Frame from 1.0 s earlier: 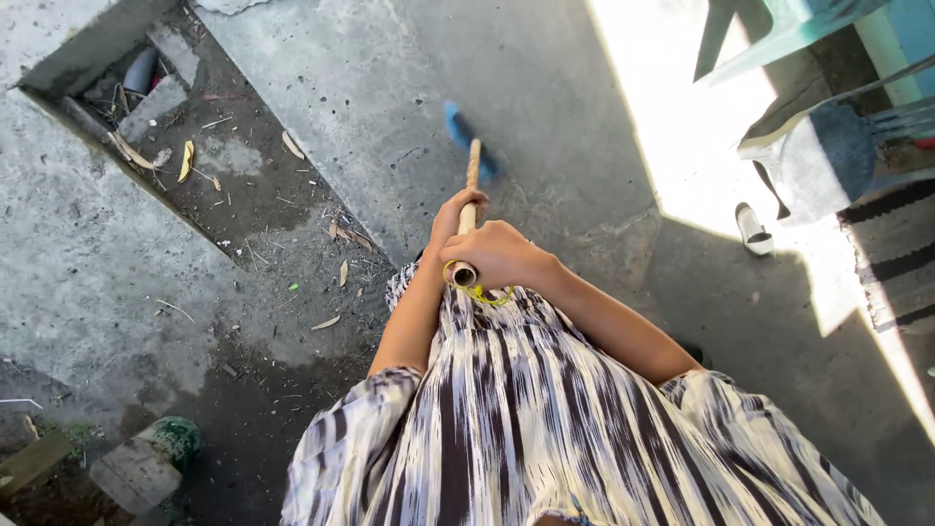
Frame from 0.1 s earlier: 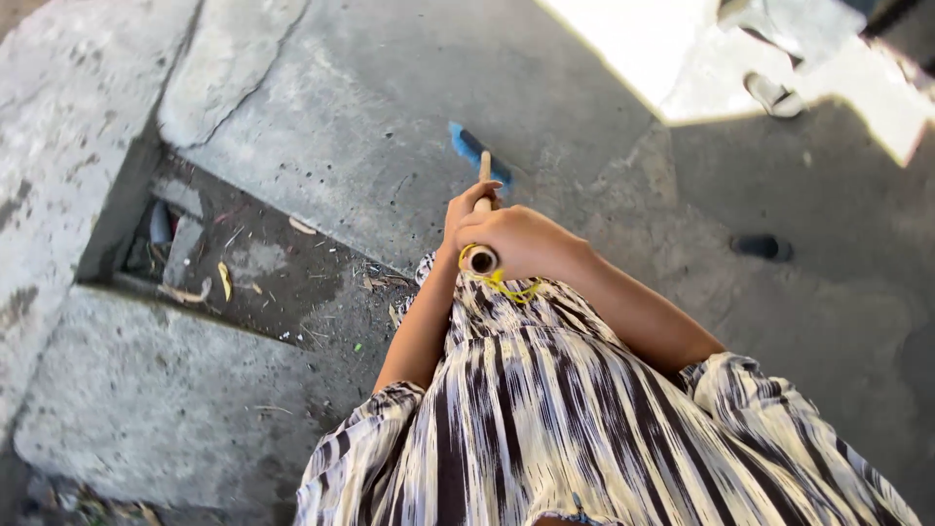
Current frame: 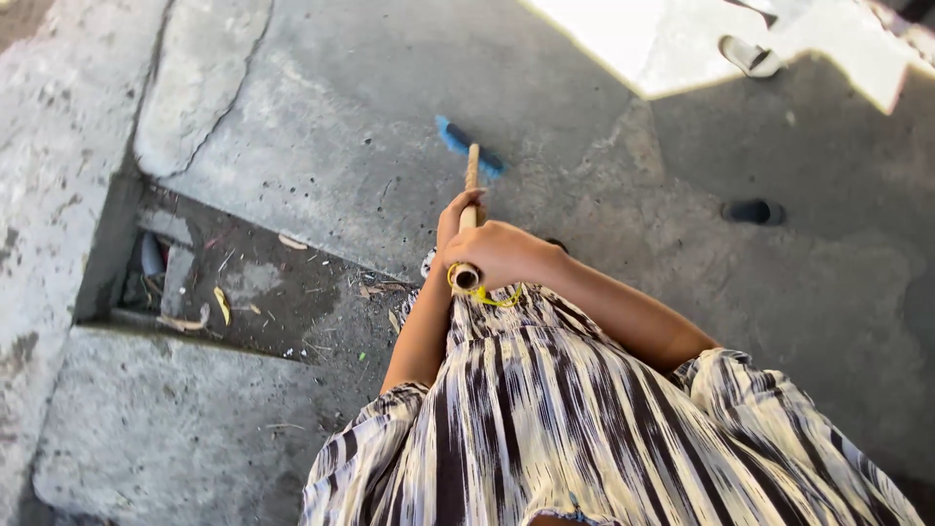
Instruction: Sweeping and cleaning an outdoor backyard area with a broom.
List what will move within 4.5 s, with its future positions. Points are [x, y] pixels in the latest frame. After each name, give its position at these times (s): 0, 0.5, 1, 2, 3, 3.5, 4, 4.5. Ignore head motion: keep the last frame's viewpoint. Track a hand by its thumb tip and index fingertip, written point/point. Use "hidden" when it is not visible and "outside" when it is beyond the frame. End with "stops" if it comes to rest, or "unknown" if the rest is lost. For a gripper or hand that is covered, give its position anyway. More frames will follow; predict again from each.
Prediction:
wooden-handled broom with blue bristles: [469, 207] [485, 260] [784, 244] [743, 226] [721, 103] [748, 66] [691, 71] [641, 66]
left hand: [477, 209]/[483, 192] [496, 258]/[493, 248] [745, 253]/[732, 241] [732, 240]/[723, 229] [718, 114]/[703, 100] [726, 96]/[713, 74] [682, 83]/[671, 76] [639, 52]/[612, 49]
right hand: [471, 275]/[456, 268] [547, 278]/[542, 267] [884, 281]/[919, 276] [776, 252]/[803, 260] [770, 124]/[785, 86] [778, 63]/[806, 25] [716, 49]/[727, 20] [646, 36]/[643, 21]

